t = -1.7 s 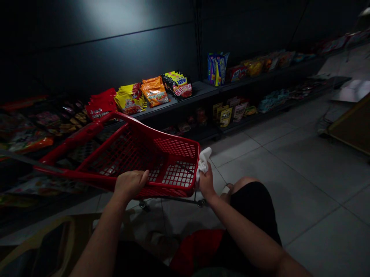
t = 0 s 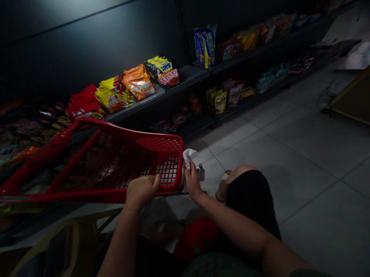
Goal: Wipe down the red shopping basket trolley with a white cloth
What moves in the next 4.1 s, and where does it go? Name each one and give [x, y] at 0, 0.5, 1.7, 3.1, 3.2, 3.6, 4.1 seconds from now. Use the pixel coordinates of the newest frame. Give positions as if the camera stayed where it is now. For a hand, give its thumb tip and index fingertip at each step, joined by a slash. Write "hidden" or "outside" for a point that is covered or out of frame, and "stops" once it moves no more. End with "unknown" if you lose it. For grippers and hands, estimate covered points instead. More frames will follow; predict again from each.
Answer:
red shopping basket trolley: [114, 163] [110, 173] [115, 168] [111, 169] stops
white cloth: [188, 158] [184, 157] [187, 152] [179, 190] stops
right hand: [185, 170]/[187, 158] [184, 165]/[184, 155] [187, 158]/[184, 154] [176, 202]/[170, 194] [176, 201]/[170, 191] [177, 200]/[173, 188] [177, 200]/[176, 186]

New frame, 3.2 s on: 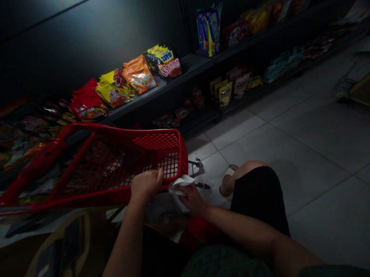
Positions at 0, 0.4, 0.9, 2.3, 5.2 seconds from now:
red shopping basket trolley: [114, 165] [114, 164] [114, 163] [118, 164] [120, 159]
white cloth: [180, 185] [181, 183] [180, 185] [186, 174] [192, 151]
left hand: [161, 170]/[156, 179] [160, 170]/[156, 178] [160, 169]/[155, 177] [160, 176]/[156, 185] [157, 191]/[152, 201]
right hand: [179, 195]/[174, 186] [180, 194]/[176, 183] [181, 194]/[180, 181] [185, 185]/[183, 174] [195, 162]/[193, 152]

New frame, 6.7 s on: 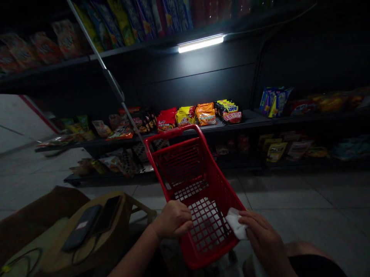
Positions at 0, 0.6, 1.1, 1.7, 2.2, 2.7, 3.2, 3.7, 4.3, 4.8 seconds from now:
red shopping basket trolley: [194, 192] [198, 176] [202, 174] [204, 175] [204, 175] [204, 175] [194, 173] [193, 171] [188, 171] [188, 170]
white cloth: [236, 223] [217, 226] [216, 193] [229, 212] [228, 192] [218, 215] [206, 198] [213, 215] [208, 221] [208, 219]
left hand: [192, 223]/[184, 227] [202, 212]/[198, 222] [201, 208]/[198, 216] [225, 218]/[220, 194] [204, 191]/[200, 183] [209, 210]/[204, 194] [197, 210]/[195, 216] [202, 204]/[200, 210] [196, 202]/[195, 210] [199, 204]/[193, 215]
right hand: [250, 227]/[240, 222] [225, 225]/[214, 217] [224, 204]/[215, 195] [229, 204]/[232, 183] [243, 189]/[245, 191] [222, 216]/[218, 203] [212, 206]/[204, 199] [211, 224]/[212, 215] [206, 229]/[206, 219] [205, 228]/[205, 218]

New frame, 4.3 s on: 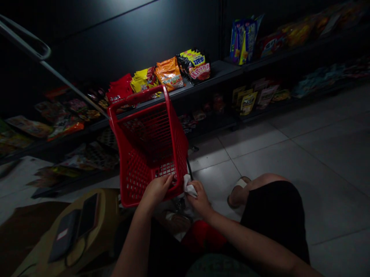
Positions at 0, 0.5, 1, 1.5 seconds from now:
red shopping basket trolley: [152, 149] [151, 148] [162, 150] [167, 146]
white cloth: [189, 186] [187, 186] [193, 146] [196, 155]
left hand: [173, 176]/[175, 181] [176, 176]/[174, 187] [188, 183]/[185, 194] [186, 184]/[183, 195]
right hand: [188, 193]/[186, 186] [186, 194]/[185, 186] [192, 151]/[192, 147] [197, 164]/[192, 157]

